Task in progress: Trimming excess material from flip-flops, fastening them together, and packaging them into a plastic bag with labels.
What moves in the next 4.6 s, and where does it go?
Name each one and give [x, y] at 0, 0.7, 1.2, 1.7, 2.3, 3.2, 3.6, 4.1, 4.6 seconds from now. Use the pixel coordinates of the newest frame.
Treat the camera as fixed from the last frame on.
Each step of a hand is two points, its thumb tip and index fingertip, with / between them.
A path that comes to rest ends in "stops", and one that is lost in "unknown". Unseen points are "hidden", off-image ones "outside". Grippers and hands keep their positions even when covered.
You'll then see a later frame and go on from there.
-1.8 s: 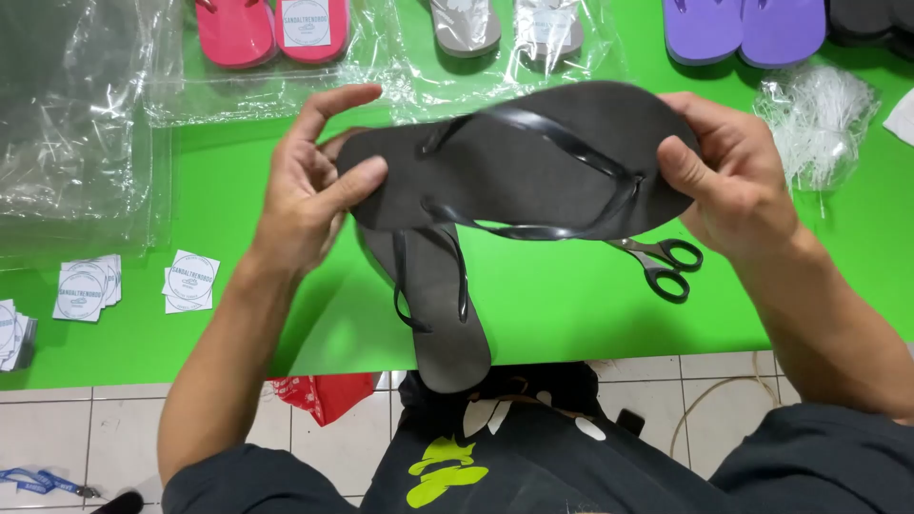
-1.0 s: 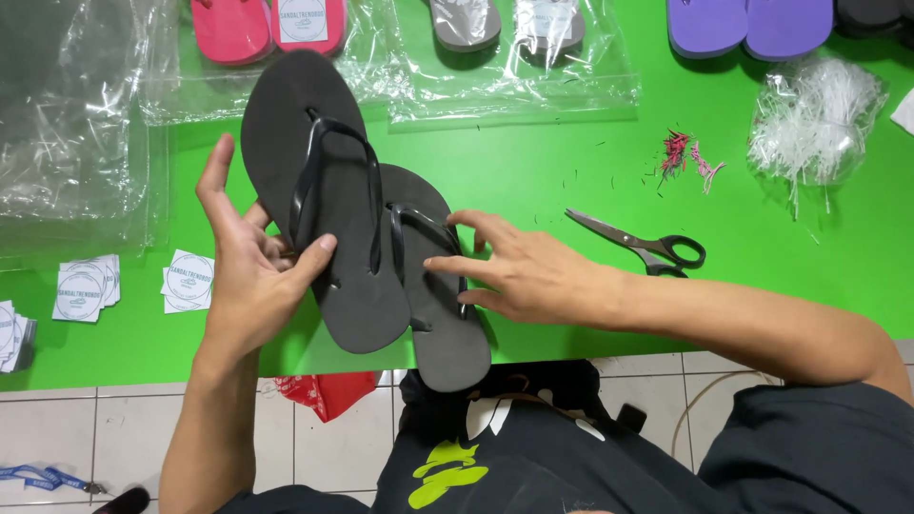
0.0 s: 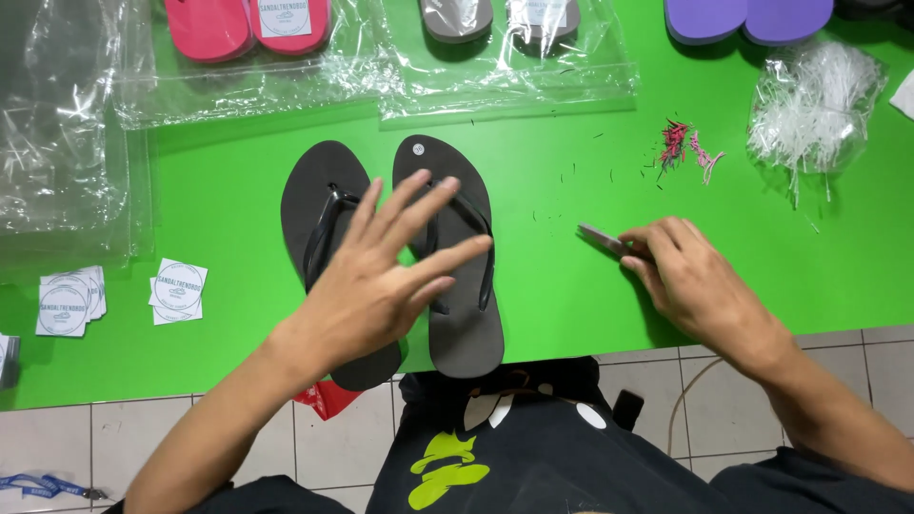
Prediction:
black flip-flop without sticker: [338, 263] [338, 263] [338, 263] [338, 263] [338, 263] [338, 263] [338, 263] [332, 262] [387, 294]
black flip-flop with size sticker: [450, 257] [410, 220] [396, 193] [396, 193] [396, 193] [396, 193] [396, 193] [396, 193] [466, 248]
black-handled scissors: [640, 257] [526, 292] [535, 304] [529, 304] [526, 306] [530, 305] [524, 305] [552, 276] [638, 241]
left hand: [452, 286]/[488, 238] [499, 275]/[476, 272] [497, 292]/[498, 294] [489, 285]/[492, 291] [490, 287]/[496, 288] [489, 286]/[511, 280] [442, 230]/[446, 194] [389, 218]/[356, 128] [473, 267]/[459, 189]
right hand: [628, 267]/[631, 238] [522, 335]/[508, 252] [556, 248]/[512, 230] [529, 279]/[504, 217] [496, 160]/[453, 135] [650, 159]/[645, 104] [594, 190]/[605, 191] [552, 289]/[545, 253] [639, 250]/[630, 221]

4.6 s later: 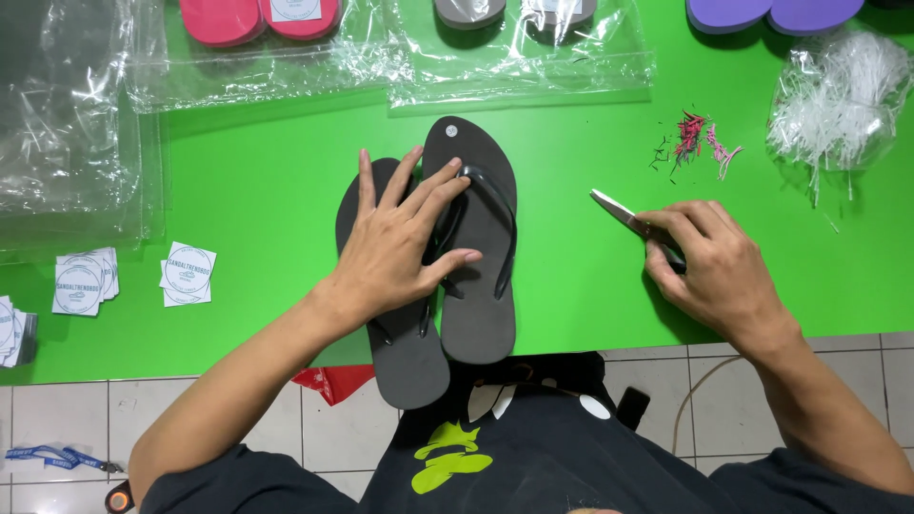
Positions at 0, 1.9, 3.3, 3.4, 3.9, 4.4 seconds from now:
black flip-flop without sticker: [393, 283] [430, 217] [419, 213] stops
black flip-flop with size sticker: [473, 238] [507, 198] stops
thin white plastic loop fastener: hidden [879, 241] [529, 191] [527, 209] [494, 249] [485, 248]
left hand: [480, 257]/[467, 177] [467, 159]/[466, 135] [488, 207]/[513, 201] [483, 203]/[502, 200] [483, 196]/[489, 189] [490, 194]/[490, 191]
right hand: [651, 244]/[643, 214] [912, 236]/[890, 251] [562, 187]/[559, 194] [555, 206]/[553, 212] [647, 152]/[656, 145] [687, 284]/[689, 243]

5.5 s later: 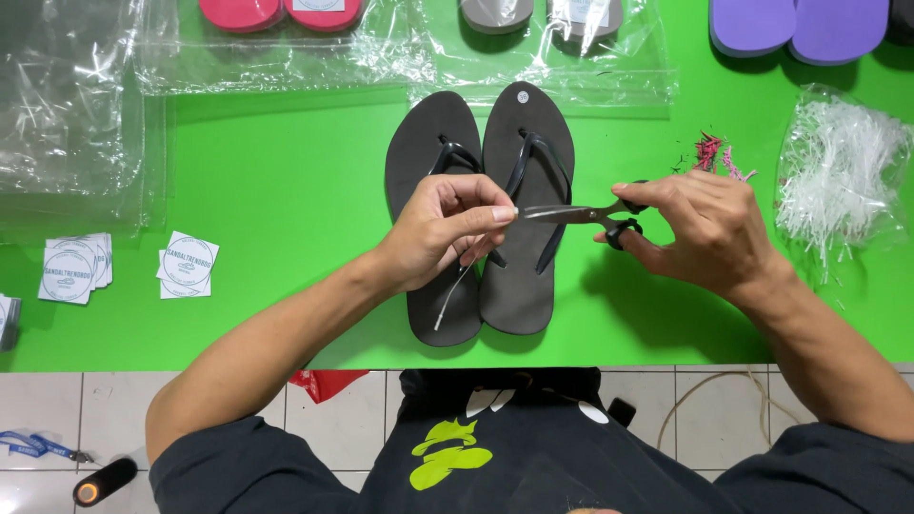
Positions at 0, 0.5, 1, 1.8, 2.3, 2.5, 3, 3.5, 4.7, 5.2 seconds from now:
black-handled scissors: [596, 216] [604, 223] [604, 222] [605, 228] [609, 221] [612, 218] [616, 218] [606, 219] [594, 220] [590, 220]
thin white plastic loop fastener: [463, 274] [464, 277] [460, 273] [478, 279] [464, 277] [465, 275] [471, 275] [481, 245] stops
left hand: [509, 214]/[508, 222] [515, 218]/[511, 227] [515, 221]/[512, 228] [516, 221]/[511, 223] [516, 227]/[509, 233] [516, 228]/[509, 236] [516, 226]/[510, 231] [511, 204]/[507, 205] [507, 200]/[509, 191] [512, 202]/[511, 196]
right hand: [609, 227]/[624, 190] [624, 222]/[627, 204] [622, 215]/[624, 204] [628, 221]/[626, 209] [643, 198]/[629, 198] [647, 192]/[633, 199] [647, 194]/[635, 196] [613, 225]/[631, 201] [606, 236]/[613, 200] [604, 236]/[610, 201]

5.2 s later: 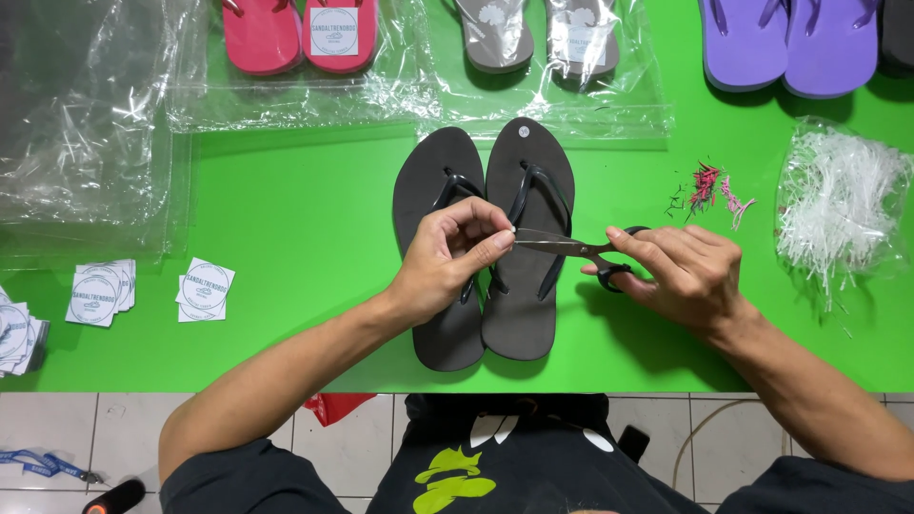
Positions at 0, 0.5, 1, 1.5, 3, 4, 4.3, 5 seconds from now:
black-handled scissors: [588, 250] [598, 247] [607, 244] [612, 244] [589, 254] [598, 260] [604, 261] [611, 258]
thin white plastic loop fastener: [483, 271] [481, 277] [484, 277] [484, 277] [492, 269] [495, 284] [495, 289] [492, 296]
left hand: [510, 235]/[510, 229] [513, 244]/[510, 240] [516, 251]/[516, 245] [517, 248]/[516, 244] [512, 248]/[508, 235] [515, 261]/[519, 262] [517, 268]/[522, 268] [521, 271]/[524, 275]
right hand: [603, 265]/[607, 232] [619, 249]/[622, 231] [640, 228]/[630, 229] [626, 243]/[633, 228] [584, 268]/[611, 238] [622, 256]/[620, 240] [629, 255]/[625, 240] [635, 239]/[627, 239]

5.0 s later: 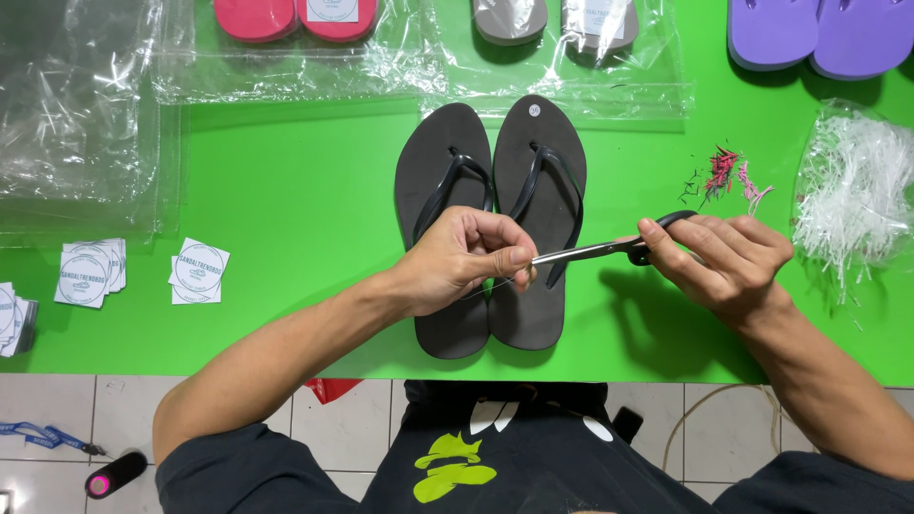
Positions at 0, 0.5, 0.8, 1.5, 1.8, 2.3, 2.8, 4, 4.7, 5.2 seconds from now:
black-handled scissors: [623, 246] [620, 249] [611, 252] [603, 252] [601, 252] [603, 251] [605, 251] [604, 242] [602, 247] [607, 250]
thin white plastic loop fastener: [498, 284] [503, 287] [514, 277] [532, 264] [521, 260] [513, 264] [497, 271] [462, 191] [462, 219] [462, 221]
left hand: [530, 259]/[533, 263] [527, 250]/[532, 249] [523, 247]/[532, 245] [522, 246]/[524, 234] [523, 240]/[521, 231] [524, 242]/[523, 233] [522, 236]/[527, 235] [523, 229]/[529, 224] [523, 234]/[529, 228] [525, 239]/[528, 234]
right hand: [649, 227]/[641, 227] [643, 243]/[644, 227] [622, 253]/[632, 230] [603, 260]/[623, 234] [606, 258]/[621, 236] [626, 249]/[625, 234] [596, 258]/[628, 234] [605, 245]/[629, 224] [600, 251]/[628, 232] [634, 241]/[630, 231]

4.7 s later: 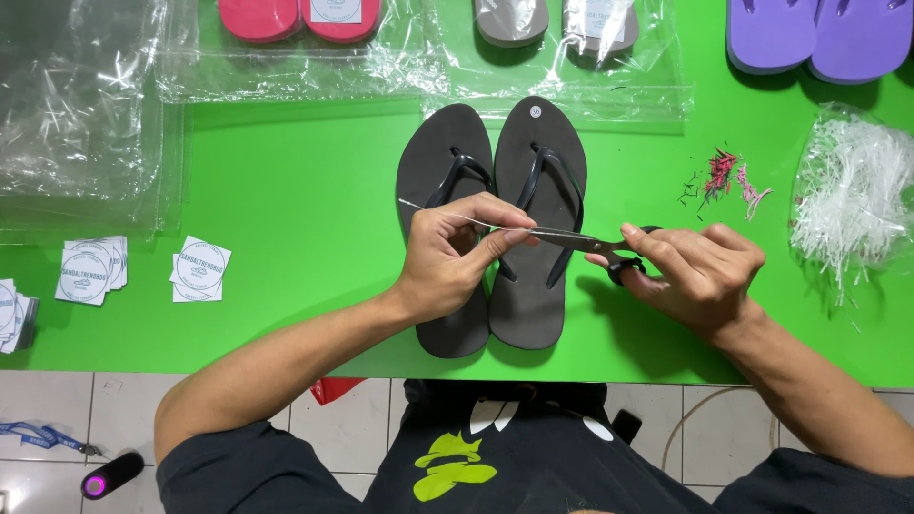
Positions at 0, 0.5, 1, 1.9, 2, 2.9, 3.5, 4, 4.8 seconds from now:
black-handled scissors: [603, 247] [607, 250] [609, 251] [610, 246] [609, 246] [678, 250] [678, 270] stops
thin white plastic loop fastener: [464, 218] [463, 221] [476, 177] [579, 221] [561, 171] [568, 187] [581, 240] [531, 221] [503, 234]
left hand: [524, 234]/[530, 227] [526, 238]/[529, 233] [525, 233]/[529, 234] [520, 236]/[508, 235] [523, 239]/[517, 236] [520, 229]/[528, 206] [525, 229]/[532, 221] [506, 209]/[509, 199] [479, 239]/[482, 221]
right hand: [601, 251]/[628, 232] [634, 242]/[630, 232] [597, 259]/[637, 231] [597, 257]/[637, 230] [595, 256]/[637, 229] [696, 292]/[709, 243] [672, 278]/[679, 240] [544, 219]/[546, 221] [519, 229]/[524, 236]

